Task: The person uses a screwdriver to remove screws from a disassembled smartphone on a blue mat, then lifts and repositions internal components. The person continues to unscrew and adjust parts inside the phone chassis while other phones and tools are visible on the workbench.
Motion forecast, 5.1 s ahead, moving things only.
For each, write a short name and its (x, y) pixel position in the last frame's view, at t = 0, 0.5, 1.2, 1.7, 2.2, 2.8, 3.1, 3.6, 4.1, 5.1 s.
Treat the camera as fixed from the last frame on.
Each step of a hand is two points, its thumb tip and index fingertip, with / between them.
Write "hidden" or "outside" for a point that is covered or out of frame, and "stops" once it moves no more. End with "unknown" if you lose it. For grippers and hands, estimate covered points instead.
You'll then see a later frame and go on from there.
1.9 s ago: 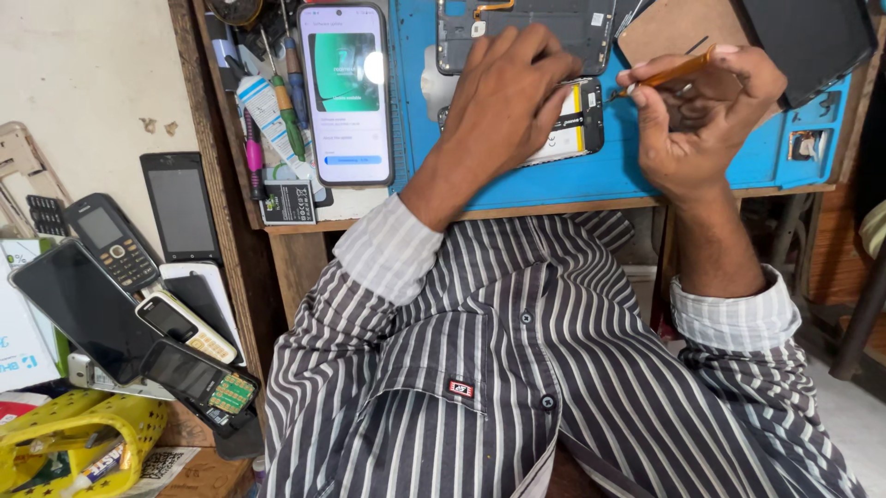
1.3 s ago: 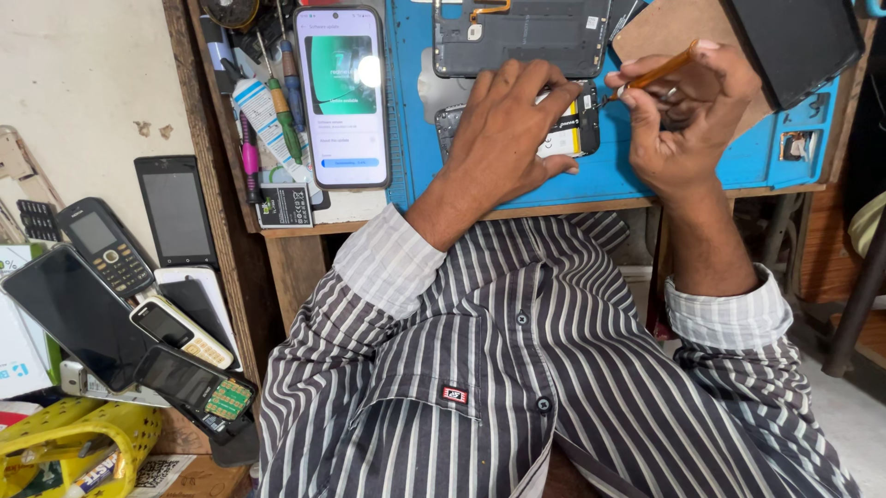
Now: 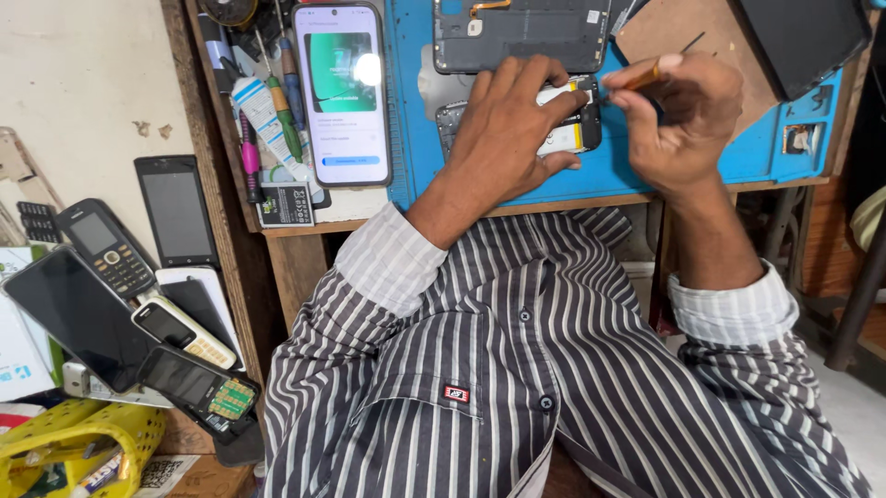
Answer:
orange precision screwdriver: (640, 80) (653, 74) (641, 74) (641, 80) (667, 83) (622, 114) (622, 109) (630, 101) (626, 101) (619, 103)
left hand: (576, 170)/(587, 96) (577, 171)/(585, 97) (578, 169)/(588, 74) (575, 173)/(585, 77) (582, 135)/(600, 74) (577, 166)/(585, 79) (576, 162)/(584, 76) (581, 156)/(574, 82) stops
right hand: (619, 85)/(669, 57) (624, 85)/(689, 49) (629, 84)/(683, 56) (627, 89)/(684, 53) (633, 94)/(712, 66) (598, 126)/(660, 100) (602, 124)/(659, 98) (607, 114)/(667, 85) (588, 119)/(653, 84) (589, 127)/(652, 86)

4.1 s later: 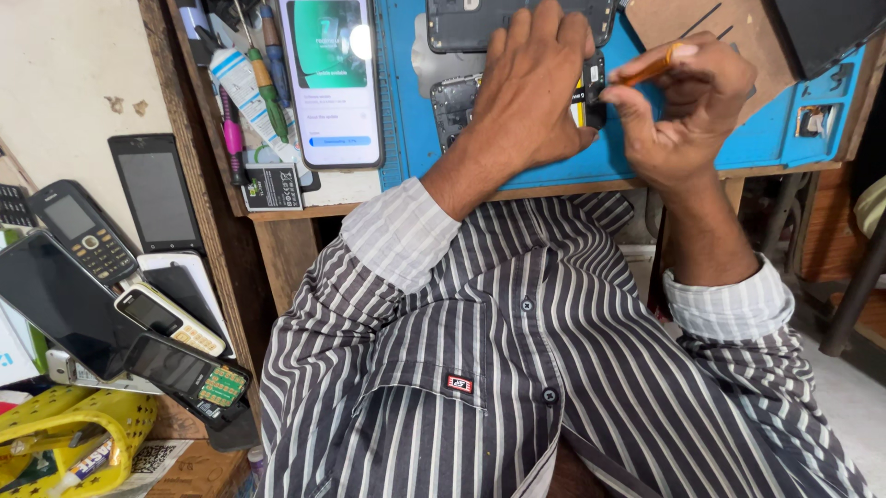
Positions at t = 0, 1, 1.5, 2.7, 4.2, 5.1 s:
orange precision screwdriver: (644, 73) (636, 75) (666, 71) (650, 83) (695, 78) (673, 67)
opened smartphone with exposed battery: (519, 101) (520, 104) (521, 102) (515, 103) (547, 101) (528, 100)
left hand: (585, 129)/(580, 53) (587, 131)/(583, 49) (590, 136)/(586, 50) (585, 133)/(584, 49) (601, 116)/(615, 35) (598, 131)/(597, 44)
right hand: (602, 93)/(676, 54) (602, 102)/(676, 56) (635, 80)/(722, 46) (623, 104)/(689, 74) (667, 73)/(683, 63) (631, 92)/(722, 44)

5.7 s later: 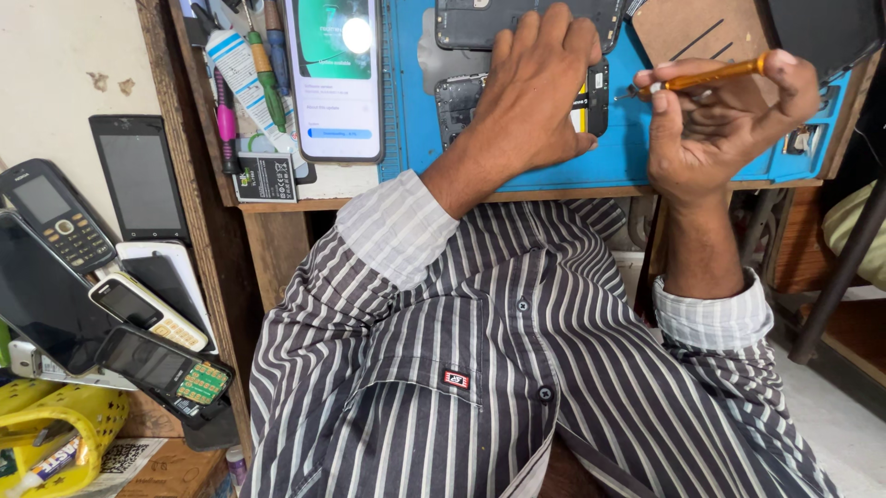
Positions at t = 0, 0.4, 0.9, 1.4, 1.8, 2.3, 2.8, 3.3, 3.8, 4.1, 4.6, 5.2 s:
orange precision screwdriver: (700, 79) (703, 35) (654, 91) (652, 99) (650, 93) (653, 88) (693, 85) (701, 61) (671, 66) (665, 69) (691, 77) (670, 119)
left hand: (588, 140)/(591, 57) (617, 77)/(605, 55) (560, 18)/outside (590, 150)/(596, 44) (590, 143)/(599, 58) (591, 144)/(602, 50) (594, 147)/(602, 47) (606, 92)/(597, 73) (568, 56)/(573, 18) (597, 148)/(603, 50) (597, 141)/(602, 46) (581, 142)/(603, 46)
right hand: (662, 80)/(763, 60) (662, 44)/(777, 22) (623, 98)/(699, 73) (615, 106)/(695, 86) (618, 103)/(692, 80) (617, 101)/(702, 72) (654, 89)/(749, 73) (656, 66)/(763, 50) (639, 73)/(727, 53) (634, 77)/(715, 55) (656, 81)/(746, 69) (639, 121)/(719, 110)

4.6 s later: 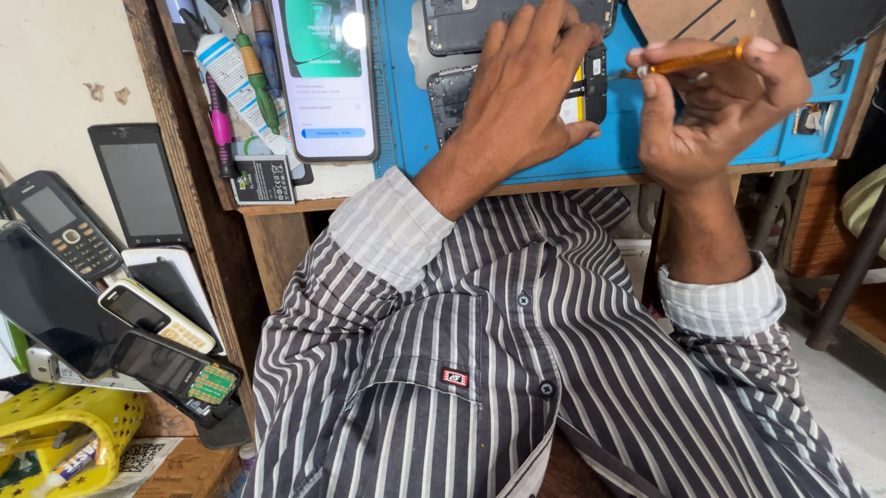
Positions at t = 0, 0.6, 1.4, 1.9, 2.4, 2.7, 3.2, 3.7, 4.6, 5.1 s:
orange precision screwdriver: (684, 62) (666, 107) (562, 221) (522, 248) (514, 157) (516, 146) (627, 145) (624, 146) (639, 138) (624, 151)
opened smartphone with exposed battery: (518, 94) (522, 95) (478, 221) (447, 250) (410, 166) (403, 152) (502, 124) (502, 123) (490, 126) (494, 125)
left hand: (592, 132)/(593, 33) (576, 133)/(594, 33) (527, 240)/(527, 172) (505, 267)/(488, 204) (481, 189)/(459, 107) (472, 176)/(453, 83) (556, 152)/(568, 63) (561, 148)/(574, 65) (556, 175)/(571, 73) (524, 60)/(521, 48)
right hand: (649, 68)/(740, 52) (635, 109)/(716, 95) (552, 228)/(584, 205) (522, 255)/(536, 232) (505, 166)/(535, 144) (505, 158)/(544, 131) (602, 152)/(660, 129) (596, 147)/(657, 132) (603, 139)/(682, 126) (601, 145)/(670, 142)

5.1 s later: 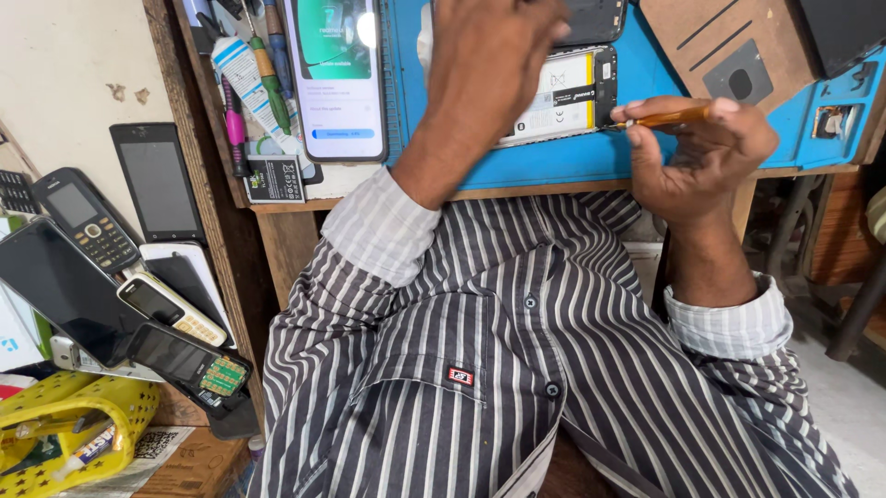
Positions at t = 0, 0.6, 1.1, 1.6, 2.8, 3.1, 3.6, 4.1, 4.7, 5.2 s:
orange precision screwdriver: (664, 119) (653, 121) (642, 120) (636, 115) (654, 114) (651, 115) (642, 118) (638, 127) (631, 124) (627, 126)
left hand: (564, 29)/(560, 17) (582, 76)/(598, 26) (593, 139)/(606, 37) (596, 141)/(609, 38) (581, 103)/(603, 43) (598, 100)/(611, 43) (600, 95)/(622, 46) (615, 55)/(611, 44) (611, 41)/(601, 36) (608, 43)/(605, 34)
right hand: (639, 116)/(715, 105) (608, 134)/(688, 112) (604, 131)/(678, 109) (603, 139)/(676, 108) (622, 125)/(691, 101) (621, 127)/(686, 106) (605, 139)/(676, 119) (609, 132)/(670, 113) (599, 134)/(659, 116) (611, 133)/(664, 123)

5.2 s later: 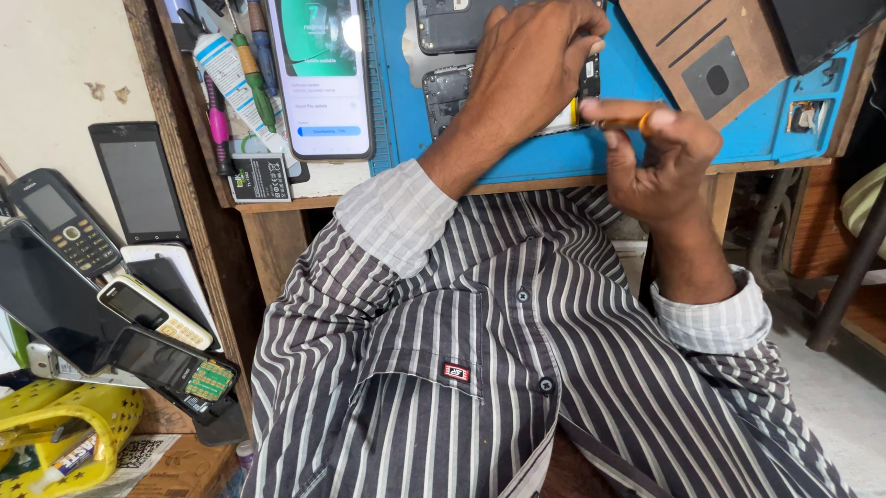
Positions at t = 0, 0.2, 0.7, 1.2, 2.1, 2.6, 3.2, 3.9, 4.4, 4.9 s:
orange precision screwdriver: (619, 123) (627, 116) (636, 111) (704, 62) outside outside outside outside stops
opened smartphone with exposed battery: (512, 94) (513, 91) (512, 94) (511, 94) (511, 94) (511, 94) (515, 88) (503, 105) (516, 117) (513, 21)
small black speaker cover piece: (590, 82) (588, 84) (590, 83) (588, 52) outside outside outside outside outside hidden
left hand: (598, 40)/(596, 31) (595, 34)/(597, 29) (596, 36)/(596, 34) outside outside (601, 28)/(586, 15) (539, 154)/(547, 57) (526, 149)/(544, 66) (527, 160)/(563, 74) (509, 46)/outside
right hand: (603, 130)/(655, 119) (601, 125)/(661, 109) (595, 129)/(665, 101) (653, 64)/(777, 44) outside outside (705, 1)/outside (635, 50)/(684, 6) (595, 82)/(576, 70) (607, 70)/(581, 45)

